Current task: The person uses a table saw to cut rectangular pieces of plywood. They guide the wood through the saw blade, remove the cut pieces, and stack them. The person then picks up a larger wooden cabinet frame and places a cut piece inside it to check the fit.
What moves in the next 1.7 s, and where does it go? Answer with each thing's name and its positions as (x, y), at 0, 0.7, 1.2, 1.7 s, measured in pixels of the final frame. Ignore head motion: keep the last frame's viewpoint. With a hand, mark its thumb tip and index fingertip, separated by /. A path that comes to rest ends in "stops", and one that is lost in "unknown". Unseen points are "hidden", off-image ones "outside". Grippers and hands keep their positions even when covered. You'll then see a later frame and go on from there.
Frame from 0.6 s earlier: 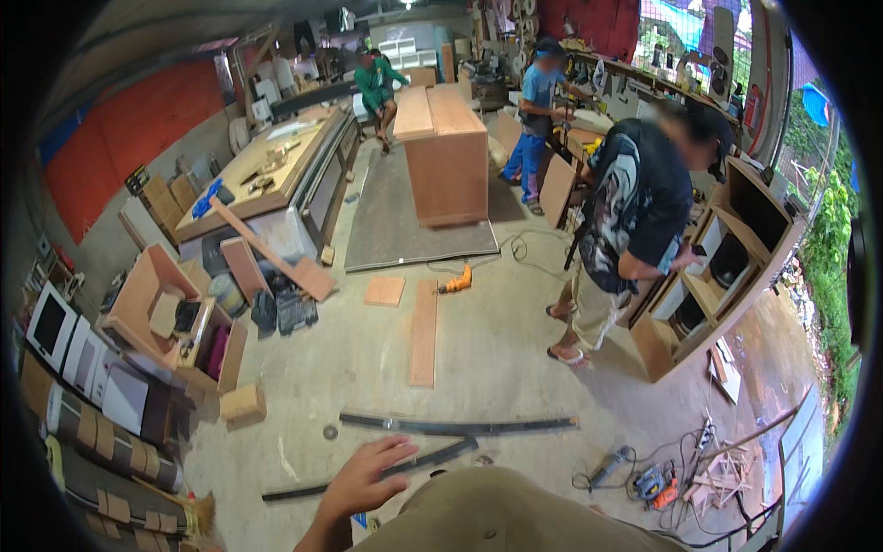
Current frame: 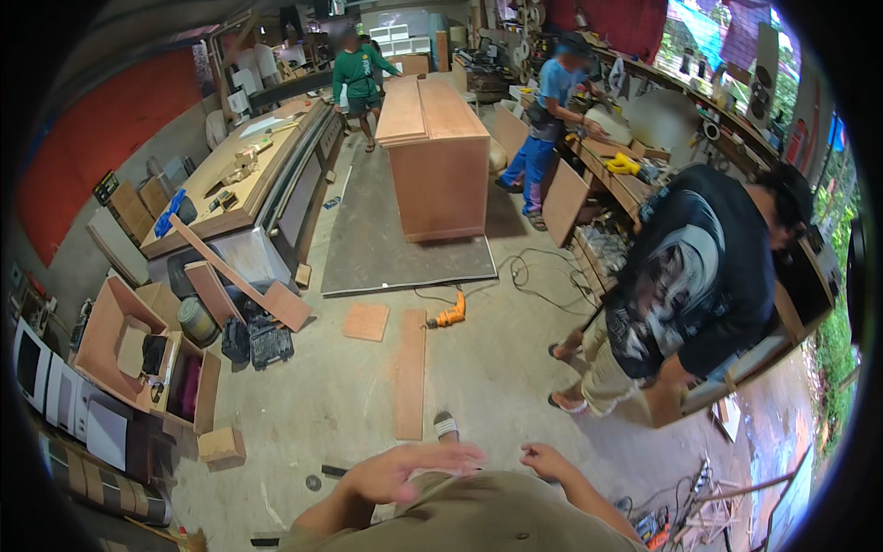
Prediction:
left hand: (410, 495)/(459, 478) (461, 213)/(502, 237) (466, 256)/(456, 267) (488, 139)/(508, 164)
right hand: (522, 460)/(524, 449) (524, 353)/(531, 349) (512, 304)/(515, 312) (541, 170)/(531, 173)

